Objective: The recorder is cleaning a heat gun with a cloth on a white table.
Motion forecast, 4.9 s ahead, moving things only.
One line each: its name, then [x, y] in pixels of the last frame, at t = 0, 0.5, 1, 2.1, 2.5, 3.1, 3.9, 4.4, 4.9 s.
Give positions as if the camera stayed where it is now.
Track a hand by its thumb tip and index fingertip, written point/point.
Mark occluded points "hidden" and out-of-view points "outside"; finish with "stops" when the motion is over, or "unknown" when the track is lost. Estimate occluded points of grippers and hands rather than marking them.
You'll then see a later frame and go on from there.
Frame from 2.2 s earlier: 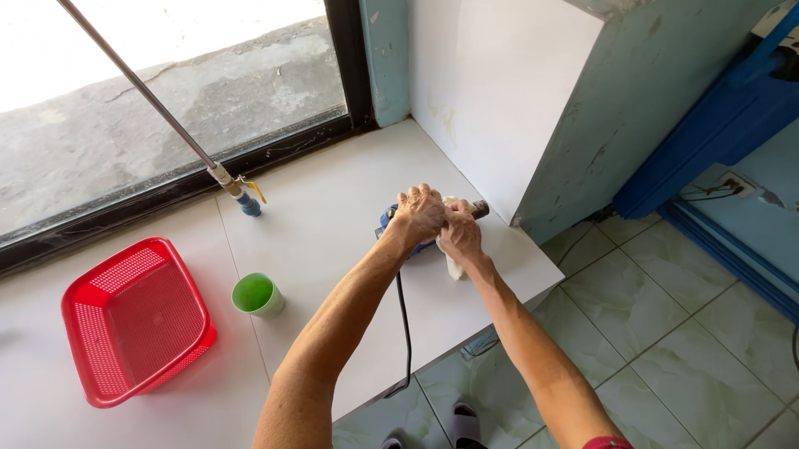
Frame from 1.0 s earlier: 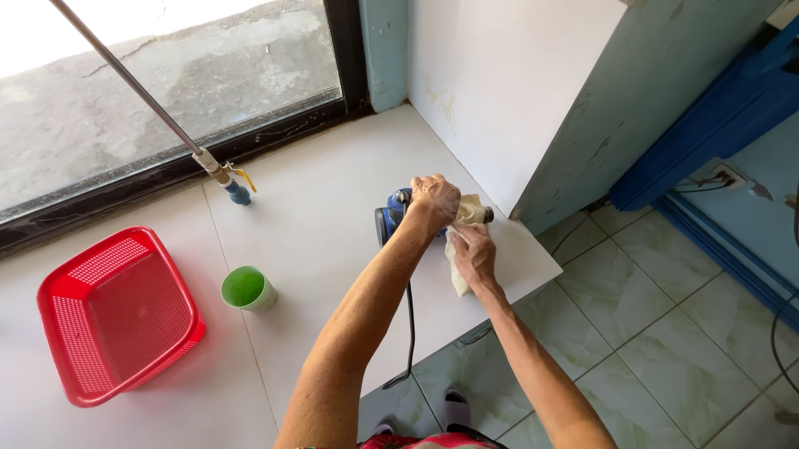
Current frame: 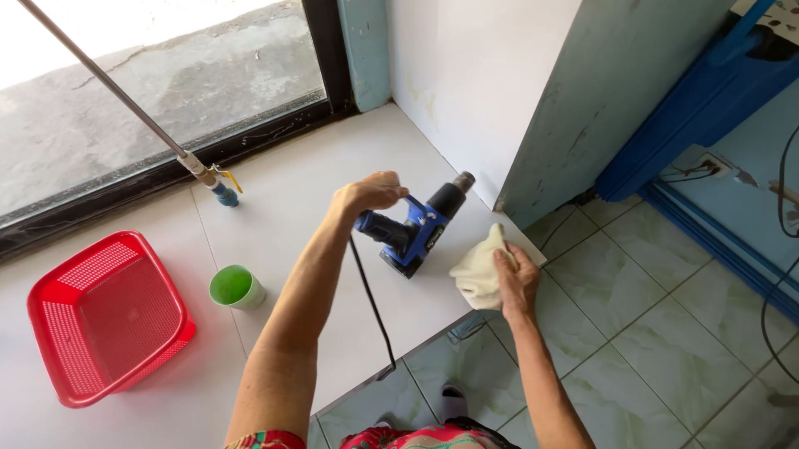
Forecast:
blue and black heat gun: [418, 227] [412, 228] [408, 230] [409, 218] [415, 223] [412, 234] [405, 233] stops
pale yellow cloth: [482, 269] [505, 276] [490, 274] [463, 264] [541, 376] [495, 272] [450, 264] [426, 218] [435, 242]
left hand: [405, 192]/[393, 202] [363, 207]/[363, 223] [361, 220]/[363, 226] [369, 222]/[375, 213] [366, 237]/[373, 228] [365, 244]/[370, 237] [362, 249]/[370, 235] [363, 251]/[368, 235] [358, 247]/[368, 233]
right hand: [498, 252]/[501, 242] [518, 256]/[518, 246] [495, 260]/[495, 250] [478, 283]/[479, 278] [574, 366]/[570, 356] [505, 263]/[505, 249] [445, 234]/[441, 229] [426, 208]/[422, 203] [435, 227]/[431, 220]

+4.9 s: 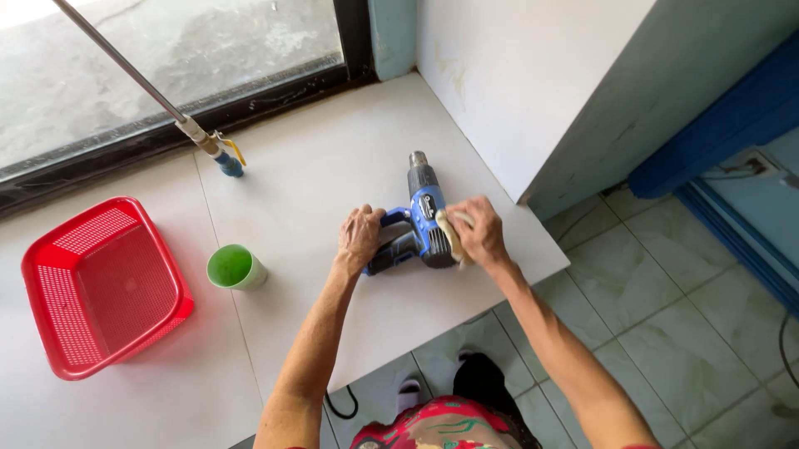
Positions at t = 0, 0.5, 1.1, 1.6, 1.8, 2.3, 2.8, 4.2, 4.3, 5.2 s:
pale yellow cloth: [453, 233] [428, 175] [445, 240] [503, 252] [494, 238] [470, 247] [450, 201] [460, 252] [459, 261] [468, 275]
right hand: [455, 217]/[452, 210] [420, 200]/[417, 191] [415, 205]/[412, 199] [492, 226]/[488, 216] [498, 202]/[497, 196] [469, 238]/[465, 232] [443, 192]/[445, 188] [462, 219]/[460, 208] [463, 229]/[461, 221] [472, 260]/[470, 252]

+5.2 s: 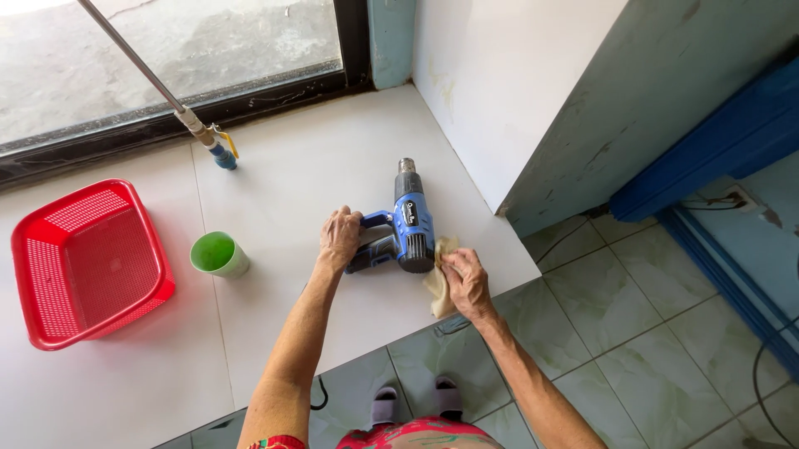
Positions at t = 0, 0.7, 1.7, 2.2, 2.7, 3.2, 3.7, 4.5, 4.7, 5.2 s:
pale yellow cloth: [441, 278] [453, 288] [439, 266] [423, 276] [439, 342] [461, 264] [467, 281] [461, 278] [465, 272] [454, 269]
left hand: [358, 226]/[359, 220] [368, 224]/[362, 223] [381, 215]/[384, 220] [381, 217]/[383, 220] [377, 226]/[379, 225] [382, 248]/[379, 236] [383, 254]/[381, 239] stops
right hand: [445, 264]/[443, 257] [465, 265]/[460, 256] [438, 246]/[434, 235] [427, 243]/[424, 234] [458, 320]/[455, 309] [463, 259]/[469, 255] [470, 276]/[474, 272] [467, 264]/[469, 259] [472, 259]/[477, 253] [455, 262]/[460, 260]

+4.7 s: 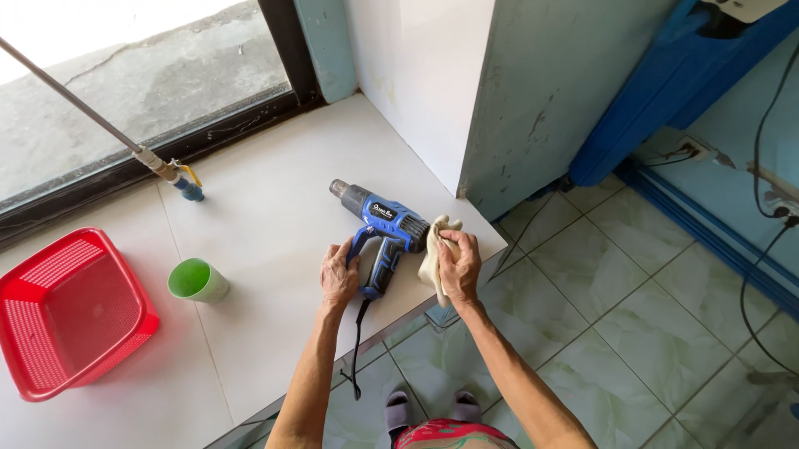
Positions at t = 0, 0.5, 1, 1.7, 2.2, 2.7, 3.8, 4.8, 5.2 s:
blue and black heat gun: [385, 226] [386, 228] [386, 226] [386, 226] [384, 223] [386, 226] [389, 251] [380, 255] [378, 257]
pale yellow cloth: [436, 256] [427, 257] [432, 241] [440, 233] [427, 221] [420, 235] [487, 311] [420, 219] [391, 206]
left hand: [356, 259]/[353, 238] [358, 258]/[355, 237] [358, 259]/[353, 238] [359, 258]/[354, 238] [359, 259]/[356, 239] [360, 258]/[357, 238] [348, 242]/[356, 235] [336, 250]/[342, 238] [337, 250]/[345, 244]
right hand: [440, 243]/[443, 236] [427, 250]/[431, 247] [418, 246]/[421, 242] [438, 226]/[437, 211] [431, 238]/[424, 233] [420, 247]/[404, 228] [497, 302]/[505, 293] [422, 213]/[428, 198] [384, 218]/[383, 210]

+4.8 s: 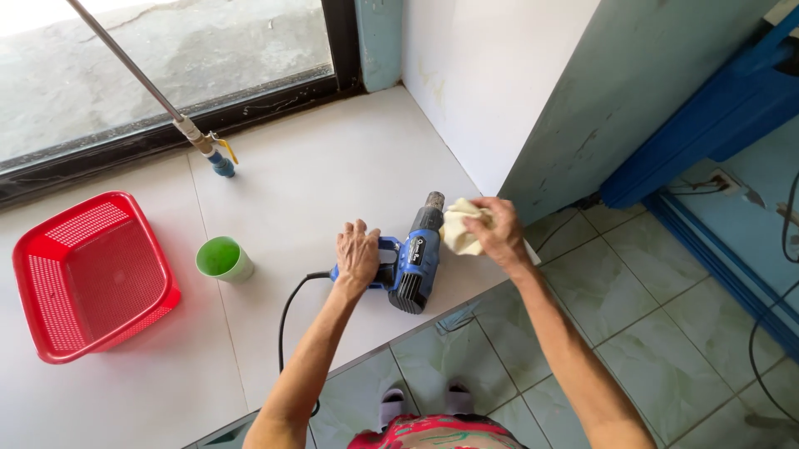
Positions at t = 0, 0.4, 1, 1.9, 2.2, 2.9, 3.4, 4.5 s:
pale yellow cloth: [461, 227] [431, 210] [445, 223] [406, 214] [405, 204] [420, 201] [440, 211] [455, 265]
left hand: [369, 247]/[376, 235] [369, 247]/[377, 242] [370, 248]/[386, 234] [369, 252]/[385, 233] [370, 252]/[385, 234] [373, 248]/[386, 233] [383, 239]/[386, 226] [386, 237]/[389, 233]
right hand: [465, 222]/[471, 207] [423, 221]/[422, 213] [438, 230]/[437, 221] [413, 209]/[406, 212] [407, 205]/[404, 201] [420, 220]/[410, 216] [434, 215]/[431, 199] [457, 255]/[448, 248]

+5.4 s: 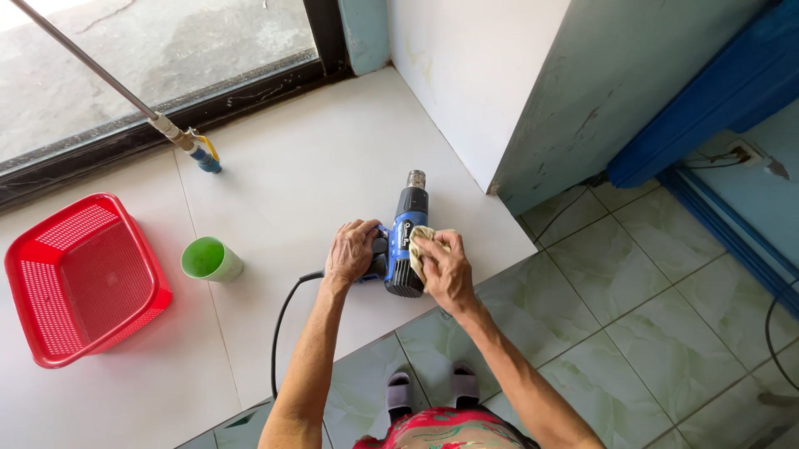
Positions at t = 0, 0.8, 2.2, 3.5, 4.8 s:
blue and black heat gun: [402, 242] [402, 256] [377, 236] [373, 242] [372, 243]
pale yellow cloth: [421, 248] [412, 211] [513, 333] [467, 253] [383, 201]
left hand: [374, 229]/[378, 225] [376, 231]/[380, 228] [362, 217]/[370, 198] [358, 278]/[339, 254] [362, 266]/[330, 237]
right hand: [425, 258]/[418, 241] [400, 239]/[396, 233] [523, 318]/[513, 313] [476, 241]/[468, 231] [380, 210]/[383, 207]

